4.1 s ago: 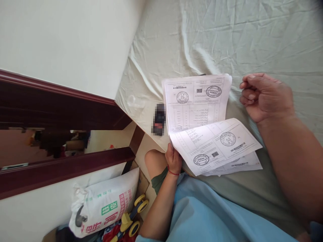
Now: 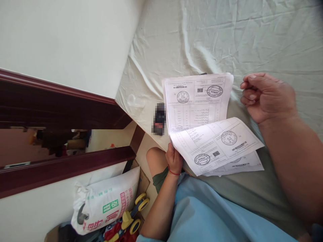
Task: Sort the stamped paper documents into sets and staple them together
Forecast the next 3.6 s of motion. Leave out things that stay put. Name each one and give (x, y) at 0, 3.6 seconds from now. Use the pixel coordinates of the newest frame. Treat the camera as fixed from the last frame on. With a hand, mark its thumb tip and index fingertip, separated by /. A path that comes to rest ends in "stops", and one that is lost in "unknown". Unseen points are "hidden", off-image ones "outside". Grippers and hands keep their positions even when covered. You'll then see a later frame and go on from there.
left hand: (178, 146)/(179, 148) (186, 146)/(179, 147)
right hand: (245, 82)/(251, 80) (223, 93)/(220, 90)

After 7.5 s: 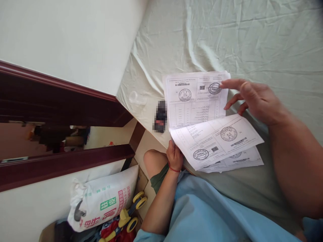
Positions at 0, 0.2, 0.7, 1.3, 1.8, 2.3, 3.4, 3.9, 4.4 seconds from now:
right hand: (238, 83)/(220, 86) (260, 65)/(225, 74) (277, 57)/(251, 48) (220, 102)/(216, 94) (227, 103)/(215, 97) (245, 112)/(224, 122) (256, 130)/(251, 144) (285, 122)/(245, 127) (253, 132)/(256, 140)

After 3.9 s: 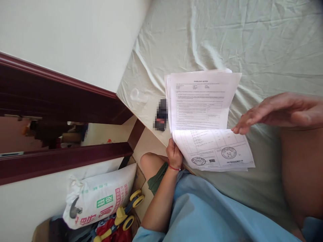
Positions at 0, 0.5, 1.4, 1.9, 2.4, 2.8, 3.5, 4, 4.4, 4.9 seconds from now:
stack of stamped paper documents: (204, 121) (205, 121) (208, 122) (210, 127) (210, 129) (209, 129) (209, 126) (205, 124) (203, 122) (203, 122)
left hand: (178, 141)/(179, 141) (178, 141)/(180, 143) (181, 143)/(184, 142) (184, 141)/(187, 141) (187, 144)/(189, 140) (187, 144)/(188, 140) (182, 143)/(184, 143) (179, 138)/(178, 135) stops
right hand: (288, 122)/(248, 127) (256, 131)/(257, 140) unknown

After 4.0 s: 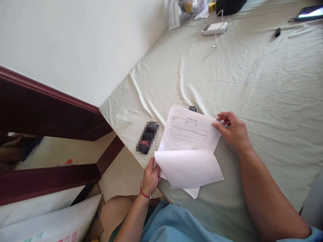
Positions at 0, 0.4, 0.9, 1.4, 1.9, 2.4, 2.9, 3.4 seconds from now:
right hand: (214, 124)/(217, 120) (213, 124)/(215, 127) (214, 124)/(215, 125) (239, 170)/(219, 168) (215, 122)/(219, 123) (215, 122)/(216, 122) (216, 122)/(215, 122) (213, 124)/(213, 123)

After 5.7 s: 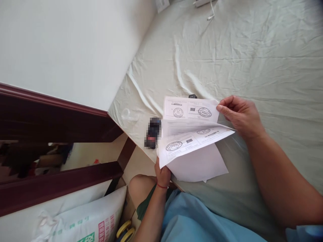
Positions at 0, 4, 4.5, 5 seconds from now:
stack of stamped paper documents: (192, 138) (192, 141) (192, 142) (185, 136)
right hand: (217, 108)/(219, 109) (216, 105)/(219, 106) (211, 111)/(215, 120) (221, 102)/(207, 108)

